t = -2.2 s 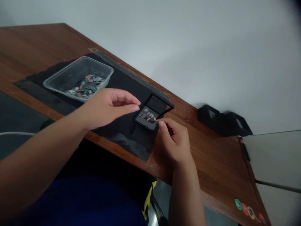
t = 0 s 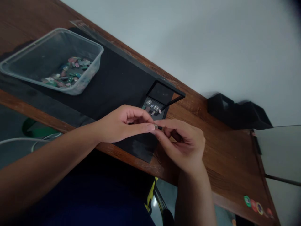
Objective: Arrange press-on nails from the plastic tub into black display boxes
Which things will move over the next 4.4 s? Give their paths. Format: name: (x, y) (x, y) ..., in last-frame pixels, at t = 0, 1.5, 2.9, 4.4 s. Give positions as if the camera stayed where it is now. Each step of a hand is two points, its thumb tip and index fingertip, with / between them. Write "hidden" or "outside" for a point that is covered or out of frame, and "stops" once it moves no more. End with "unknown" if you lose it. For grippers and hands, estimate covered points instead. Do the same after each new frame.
left hand: (154, 129)/(156, 130) (155, 134)/(157, 130) (153, 133)/(156, 132) (154, 139)/(149, 134)
right hand: (154, 130)/(154, 125) (157, 128)/(153, 122) (156, 134)/(151, 130) (154, 135)/(147, 131)

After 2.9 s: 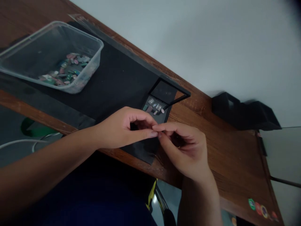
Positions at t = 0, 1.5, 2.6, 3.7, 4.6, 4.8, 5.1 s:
silver glitter press-on nail: hidden hidden (150, 114) (144, 115) (143, 111) stops
left hand: (156, 134)/(159, 133) (158, 141)/(152, 135) (153, 115)/(149, 115) (151, 115)/(154, 114) (151, 113)/(153, 112) stops
right hand: (160, 136)/(154, 132) (157, 137)/(150, 133) (162, 116)/(157, 115) (162, 117)/(159, 119) (160, 121)/(159, 122) (160, 121)/(160, 118) (157, 120)/(158, 117)

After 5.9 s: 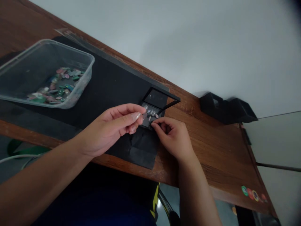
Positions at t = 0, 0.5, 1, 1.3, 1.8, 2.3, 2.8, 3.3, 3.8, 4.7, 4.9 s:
silver glitter press-on nail: (137, 117) (131, 107) (132, 108) (133, 109) (133, 110) (133, 111) (135, 112) (137, 115) (139, 119) (145, 127) (146, 130)
left hand: (143, 117)/(146, 113) (135, 106)/(137, 103) (136, 108)/(139, 104) (136, 108)/(139, 104) (136, 110)/(139, 106) (137, 110)/(139, 106) (139, 112)/(139, 110) (139, 115)/(140, 113) (141, 116)/(143, 117) (149, 127)/(148, 126) (150, 129)/(147, 126)
right hand: (154, 125)/(152, 126) (161, 121)/(156, 130) (155, 127)/(152, 125) (152, 127)/(152, 125) (152, 127)/(150, 125) (158, 130)/(151, 125) (161, 128)/(152, 123) (162, 128)/(155, 126) (158, 126)/(152, 120) (143, 136)/(149, 124) (145, 135)/(148, 127)

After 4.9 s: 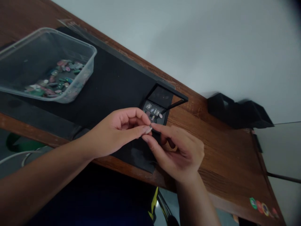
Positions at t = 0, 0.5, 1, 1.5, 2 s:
silver glitter press-on nail: (148, 131) (164, 124) (164, 119) (160, 122) (159, 121)
left hand: (152, 131)/(149, 126) (143, 116)/(147, 116) (135, 120)/(141, 109) (136, 113)/(139, 105) (138, 115)/(141, 109)
right hand: (146, 136)/(150, 127) (161, 129)/(162, 119) (164, 124)/(165, 119) (160, 126)/(161, 124) (160, 126)/(161, 121)

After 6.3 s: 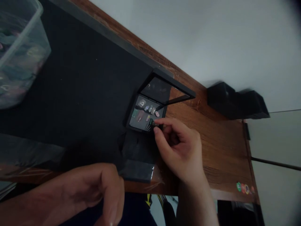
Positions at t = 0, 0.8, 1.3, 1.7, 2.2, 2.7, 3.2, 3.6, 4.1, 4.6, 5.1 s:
silver glitter press-on nail: (156, 124) (157, 124) (154, 121) (154, 120) (151, 124) (152, 123) (152, 123) (152, 122) (149, 118) (146, 119) (151, 121)
right hand: (158, 130)/(154, 124) (170, 126)/(162, 125) (153, 125)/(161, 125) (155, 126)/(158, 123) (153, 129)/(153, 125) (149, 122)/(153, 127) (152, 118)/(155, 126) (156, 127)/(154, 127) (154, 123)/(150, 114) (151, 125)/(147, 120) (146, 122)/(144, 115)

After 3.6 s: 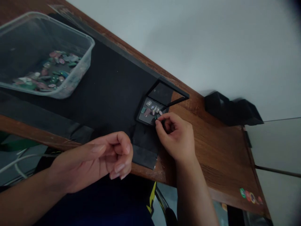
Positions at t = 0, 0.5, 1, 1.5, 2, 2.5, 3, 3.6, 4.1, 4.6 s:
silver glitter press-on nail: (157, 117) (155, 113) (153, 113) (157, 113) (162, 113) (161, 116) (160, 117) (162, 115) (160, 120) (160, 120)
left hand: (102, 145)/(124, 156) (106, 143)/(126, 157) (108, 148)/(128, 158) (105, 150)/(127, 159) (107, 147)/(126, 158) (108, 144)/(126, 160) (110, 147)/(127, 161) (110, 147)/(127, 159) (110, 150)/(127, 160) (112, 146)/(126, 159)
right hand: (159, 122)/(158, 123) (158, 119)/(155, 112) (156, 120)/(152, 117) (152, 118)/(151, 113) (163, 113)/(161, 113) (157, 122)/(161, 117) (159, 121)/(161, 114) (162, 118)/(164, 114) (180, 107)/(215, 87) (174, 109)/(185, 96)

